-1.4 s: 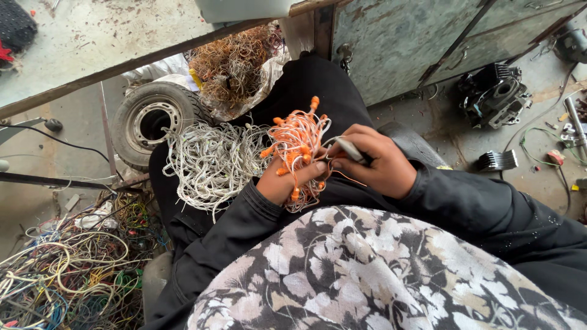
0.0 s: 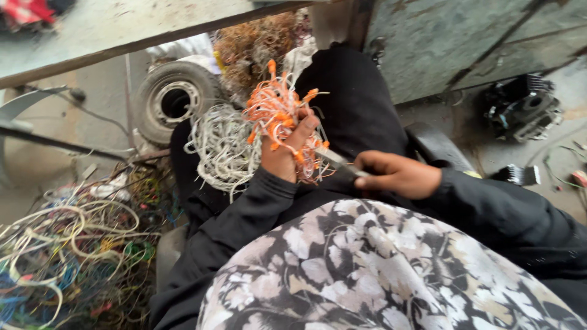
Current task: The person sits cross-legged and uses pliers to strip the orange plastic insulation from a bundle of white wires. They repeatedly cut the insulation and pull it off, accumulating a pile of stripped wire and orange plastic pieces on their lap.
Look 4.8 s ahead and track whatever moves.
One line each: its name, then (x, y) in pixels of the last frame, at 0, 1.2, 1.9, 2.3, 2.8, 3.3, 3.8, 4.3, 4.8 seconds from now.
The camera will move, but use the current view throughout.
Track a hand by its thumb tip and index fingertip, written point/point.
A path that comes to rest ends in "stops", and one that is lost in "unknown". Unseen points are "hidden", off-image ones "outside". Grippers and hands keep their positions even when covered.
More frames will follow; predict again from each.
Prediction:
orange and white wire bundle: (283, 121) (316, 137) (324, 136) (320, 134) (296, 127) (296, 127) (310, 126) (314, 127) (315, 128)
metal long-nose pliers: (341, 162) (382, 112) (384, 114) (385, 112) (358, 134) stops
left hand: (311, 121)/(307, 117) (345, 155)/(344, 142) (351, 160)/(350, 148) (344, 151)/(349, 136) (325, 130)/(324, 122) (331, 132)/(330, 119) (343, 145)/(342, 135) (344, 149)/(343, 135) (347, 150)/(347, 137)
right hand: (359, 183)/(356, 181) (371, 142)/(382, 133) (371, 145)/(382, 133) (370, 145)/(382, 130) (362, 162)/(352, 145) (360, 164)/(348, 148) (362, 159)/(350, 138) (361, 153)/(356, 148) (355, 152)/(340, 138)

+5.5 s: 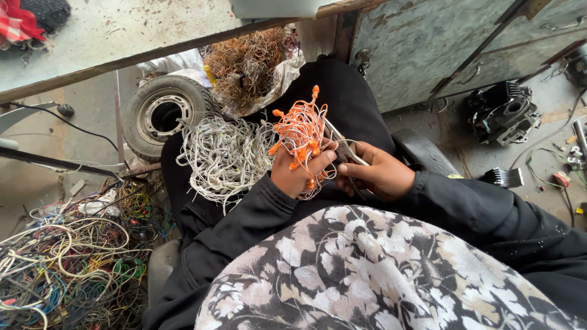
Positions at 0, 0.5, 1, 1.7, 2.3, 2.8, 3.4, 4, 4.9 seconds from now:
right hand: (343, 167)/(337, 156) (344, 160)/(338, 162) (340, 171)/(345, 179) (349, 167)/(346, 160) (347, 158)/(344, 158) (342, 160)/(346, 159) (344, 166)/(345, 164) (351, 157)/(346, 162) (350, 157)/(341, 163)

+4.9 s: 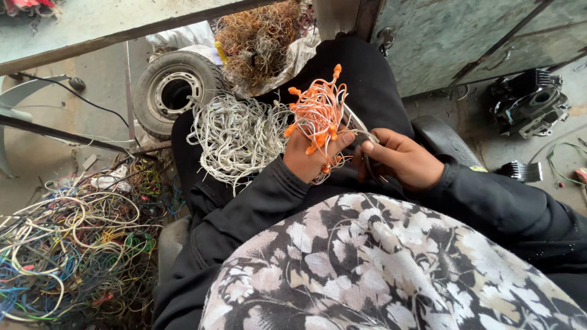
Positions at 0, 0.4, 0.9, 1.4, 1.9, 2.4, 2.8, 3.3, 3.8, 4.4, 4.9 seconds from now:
orange and white wire bundle: (318, 117) (324, 123) (326, 125) (317, 124) (295, 123) (328, 132) (343, 144) (327, 133) stops
metal long-nose pliers: (362, 137) (366, 137) (364, 144) (366, 140) (367, 138) (404, 98) (415, 88) (408, 94) (390, 112) (383, 119) (394, 117)
left hand: (350, 136)/(344, 128) (348, 143)/(346, 134) (351, 152)/(350, 144) (343, 141)/(345, 144) (307, 109)/(320, 112) (346, 153)/(347, 156) (361, 189)/(360, 178) (347, 138)/(357, 126) (346, 139)/(353, 130) (343, 131)/(355, 123) (340, 134)/(348, 117)
right hand: (368, 144)/(358, 150) (365, 150)/(367, 155) (370, 148)/(370, 169) (376, 147)/(369, 163) (375, 147)/(360, 153) (397, 124)/(388, 113) (397, 121)/(397, 104) (391, 127)/(395, 114) (373, 144)/(374, 130) (369, 150)/(372, 140) (376, 150)/(378, 139)

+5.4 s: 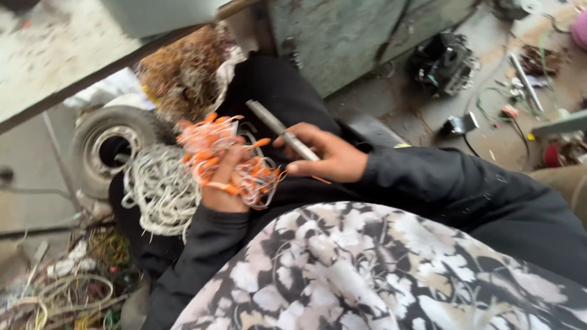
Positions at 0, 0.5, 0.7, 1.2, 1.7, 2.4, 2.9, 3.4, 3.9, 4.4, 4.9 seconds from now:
orange and white wire bundle: (225, 158) (226, 157) (226, 157) (226, 160) (226, 159) (222, 155) (252, 158) (264, 157) (260, 153) (268, 162) (272, 157)
metal long-nose pliers: (284, 135) (279, 142) (275, 143) (289, 135) (287, 140) (284, 147) (297, 121) (295, 140) (298, 128) (320, 96) (303, 118)
left hand: (235, 150)/(232, 137) (230, 149)/(230, 140) (229, 146)/(230, 141) (230, 151)/(236, 139) (236, 148)/(237, 137) (239, 149)/(238, 140) (275, 163)/(269, 140) (279, 168)/(279, 150) (273, 167)/(270, 148) (279, 184)/(283, 172) (294, 182)/(297, 157)
right hand: (292, 171)/(280, 144) (291, 179)/(283, 161) (290, 175)/(282, 163) (297, 147)/(294, 155) (301, 164)/(289, 159) (298, 158)/(281, 155) (303, 153)/(304, 143) (303, 166)/(310, 159) (313, 156)/(306, 148) (332, 128)/(320, 121) (305, 148)/(302, 135)

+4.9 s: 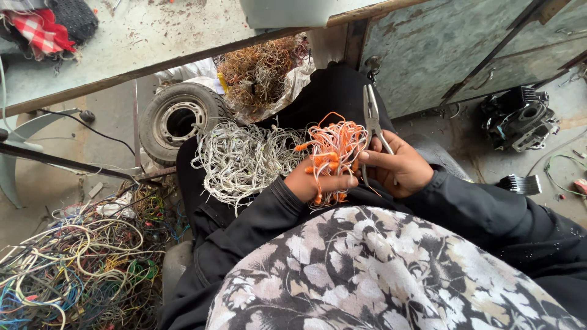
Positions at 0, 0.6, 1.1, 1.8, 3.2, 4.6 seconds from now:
orange and white wire bundle: (334, 154) (321, 142) (299, 132) (298, 136) (357, 122) (317, 153)
metal long-nose pliers: (372, 126) (370, 124) (351, 154) (381, 118) (382, 125) (374, 131)
left hand: (351, 182)/(356, 160) (337, 161)/(341, 142) (315, 148)/(319, 138) (314, 145)/(320, 141) (334, 119)/(337, 98) (333, 149)/(333, 138)
right hand: (366, 154)/(365, 141) (365, 155)/(363, 141) (361, 172)/(345, 162) (375, 152)/(374, 139) (375, 153)/(384, 145) (378, 147)/(367, 138)

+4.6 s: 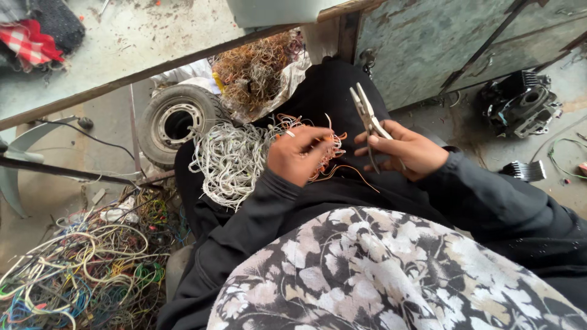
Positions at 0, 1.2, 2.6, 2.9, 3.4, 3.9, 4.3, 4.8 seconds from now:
metal long-nose pliers: (371, 124) (349, 150) (354, 151) (363, 147) (352, 155) (342, 159) (343, 151) (352, 155)
left hand: (328, 144)/(327, 133) (329, 148)/(330, 138) (306, 126)/(306, 119) (283, 121)/(289, 116) (308, 141)/(307, 131) (324, 144)/(325, 132) (335, 150)/(338, 139) (341, 156)/(341, 143)
right hand: (375, 140)/(364, 130) (367, 155)/(344, 161) (360, 161)/(355, 172) (370, 158)/(365, 156) (365, 170)/(354, 167) (356, 175)/(339, 166) (357, 166)/(334, 153) (357, 172)/(338, 159)

